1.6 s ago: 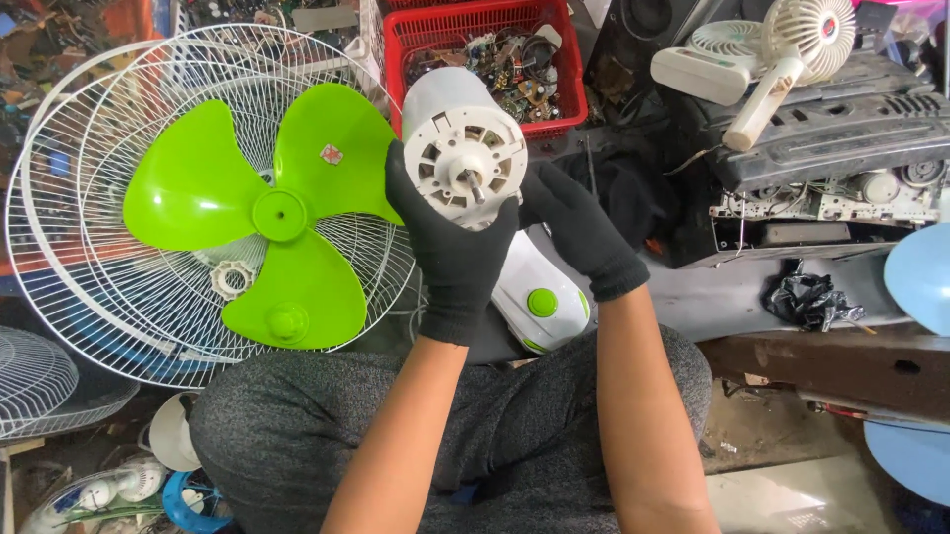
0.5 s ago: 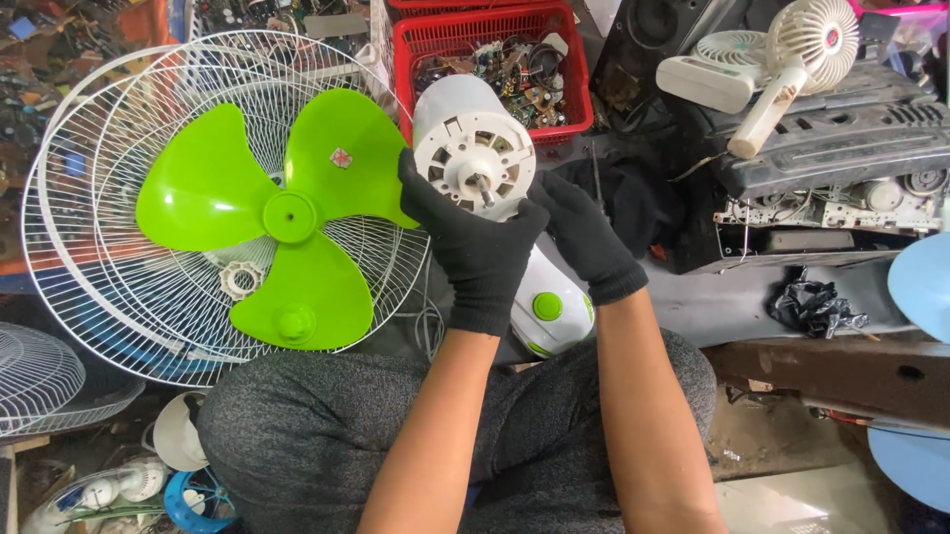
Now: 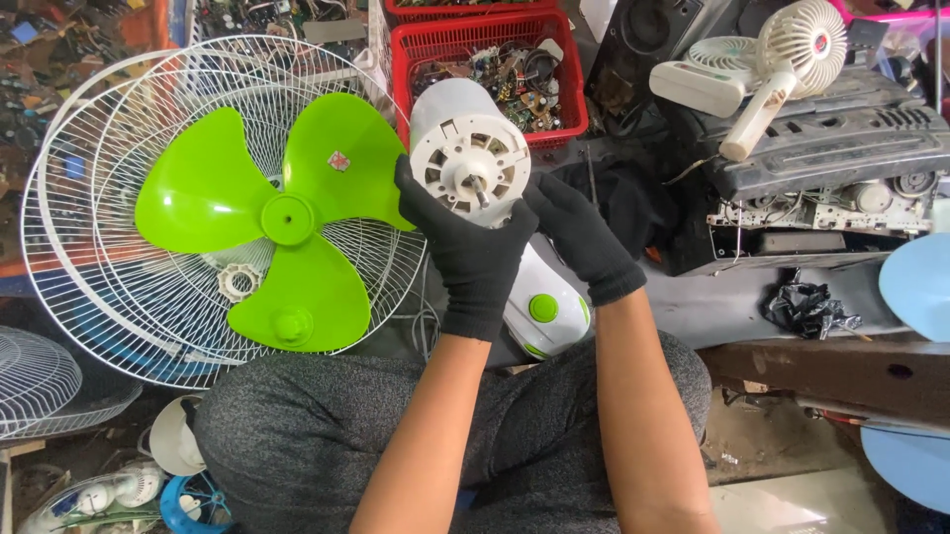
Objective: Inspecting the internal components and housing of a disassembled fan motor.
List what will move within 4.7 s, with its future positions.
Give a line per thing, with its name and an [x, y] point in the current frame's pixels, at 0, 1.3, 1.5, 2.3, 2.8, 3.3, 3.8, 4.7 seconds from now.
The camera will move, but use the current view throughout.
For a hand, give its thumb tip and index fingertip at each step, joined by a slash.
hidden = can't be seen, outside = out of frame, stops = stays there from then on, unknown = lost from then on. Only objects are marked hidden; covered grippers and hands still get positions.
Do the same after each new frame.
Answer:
left hand: [515, 202]/[395, 157] [489, 222]/[464, 227] [491, 225]/[466, 231] [487, 223]/[452, 233] [486, 221]/[464, 230] [466, 222]/[460, 223] [468, 229]/[465, 230] [500, 242]/[459, 230]
right hand: [526, 191]/[517, 192] [468, 218]/[509, 160] [472, 213]/[509, 160] [473, 213]/[510, 157] [471, 212]/[526, 133] [468, 208]/[517, 145] [460, 218]/[514, 150] [469, 215]/[521, 160]

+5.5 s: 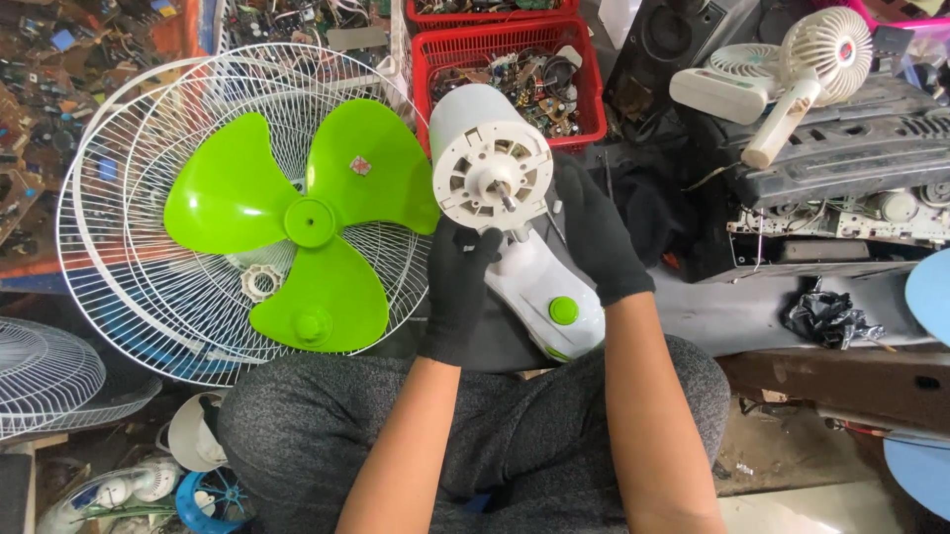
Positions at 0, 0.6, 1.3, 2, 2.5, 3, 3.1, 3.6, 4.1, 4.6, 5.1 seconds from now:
left hand: [498, 228]/[473, 211] [482, 222]/[465, 214] [504, 222]/[476, 217] [501, 212]/[469, 226] [500, 217]/[476, 221] [466, 225]/[474, 234] [467, 229]/[475, 239] [472, 230]/[477, 236] [469, 224]/[476, 228] [472, 230]/[473, 234] [470, 226]/[463, 223]
right hand: [563, 169]/[551, 155] [521, 251]/[515, 228] [487, 214]/[539, 123] [488, 210]/[531, 163] [494, 204]/[530, 173] [492, 206]/[527, 171] [492, 207]/[529, 169] [483, 221]/[553, 125] [474, 219]/[553, 127] [476, 222]/[553, 124] [484, 220]/[546, 128]

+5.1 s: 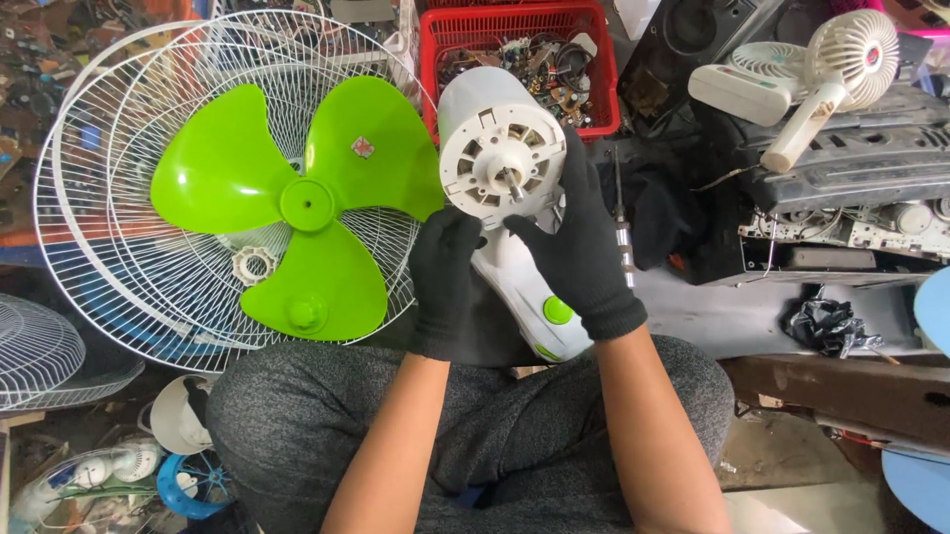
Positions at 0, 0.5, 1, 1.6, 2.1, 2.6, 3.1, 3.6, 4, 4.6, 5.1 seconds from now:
left hand: [479, 219]/[471, 215] [506, 185]/[455, 95] [540, 191]/[495, 86] [539, 182]/[488, 95] [549, 185]/[492, 95] [531, 203]/[495, 93] [536, 207]/[499, 98] [532, 205]/[502, 97] [525, 209]/[503, 96] [530, 199]/[500, 100] [527, 208]/[501, 97]
right hand: [495, 214]/[567, 119] [558, 207]/[562, 182] [564, 186]/[543, 189] [562, 161]/[542, 165] [596, 148]/[549, 152] [610, 153]/[562, 170] [619, 137]/[561, 184] [608, 139]/[551, 179] [627, 144]/[558, 188] [617, 152]/[547, 180] [606, 147]/[555, 196]

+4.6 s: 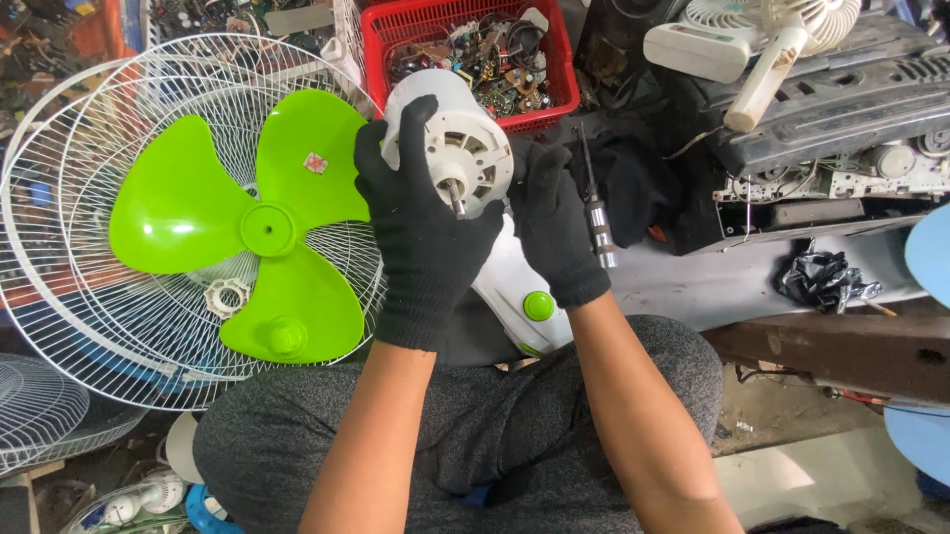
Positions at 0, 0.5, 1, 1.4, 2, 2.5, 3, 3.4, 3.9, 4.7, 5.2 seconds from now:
left hand: [485, 204]/[428, 109] [483, 214]/[428, 105] [485, 202]/[427, 109] [487, 210]/[431, 105] [489, 206]/[422, 109] [492, 198]/[425, 104] [502, 201]/[427, 108] [507, 200]/[429, 107] [507, 201]/[434, 108] [513, 189]/[434, 104] [507, 191]/[434, 105]
right hand: [560, 150]/[498, 183] [552, 143]/[511, 197] [549, 149]/[499, 182] [564, 146]/[502, 186] [562, 145]/[507, 184] [558, 143]/[512, 186] [551, 151]/[501, 190] [549, 151]/[500, 185] [545, 157]/[509, 188] [516, 171]/[507, 168] [514, 167]/[510, 168]

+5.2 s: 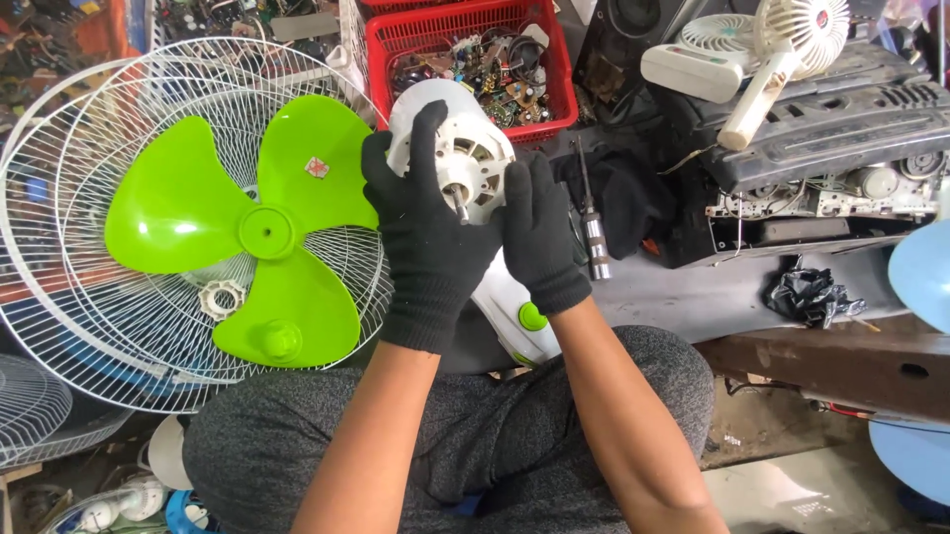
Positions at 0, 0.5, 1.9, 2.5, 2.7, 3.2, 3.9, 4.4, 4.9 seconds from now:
right hand: [514, 175]/[509, 176] [535, 168]/[509, 198] [535, 170]/[511, 214] [526, 169]/[500, 223] [559, 183]/[544, 188] [623, 194]/[608, 196] [583, 231]/[592, 241] [613, 197]/[618, 188] [561, 221]/[562, 225]

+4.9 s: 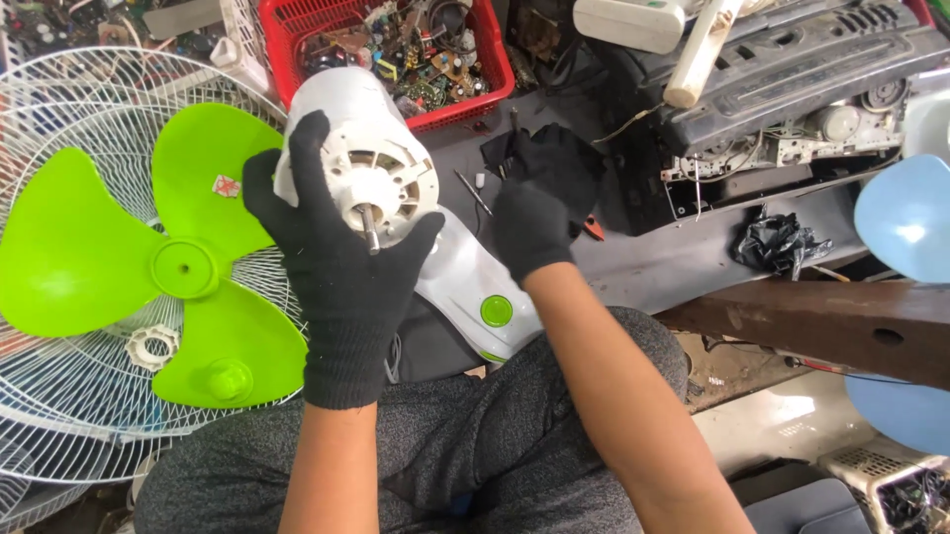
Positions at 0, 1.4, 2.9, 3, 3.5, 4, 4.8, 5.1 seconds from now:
left hand: [429, 230]/[323, 127] [431, 230]/[325, 128] [423, 201]/[320, 121] [422, 200]/[321, 122] [421, 204]/[324, 123] [424, 204]/[321, 121] stops
right hand: [512, 208]/[514, 211] [508, 219]/[518, 215] [534, 207]/[549, 208] [532, 218]/[542, 197] [538, 192]/[527, 161] [541, 191]/[550, 184] [524, 195]/[531, 200] [516, 192]/[527, 211]

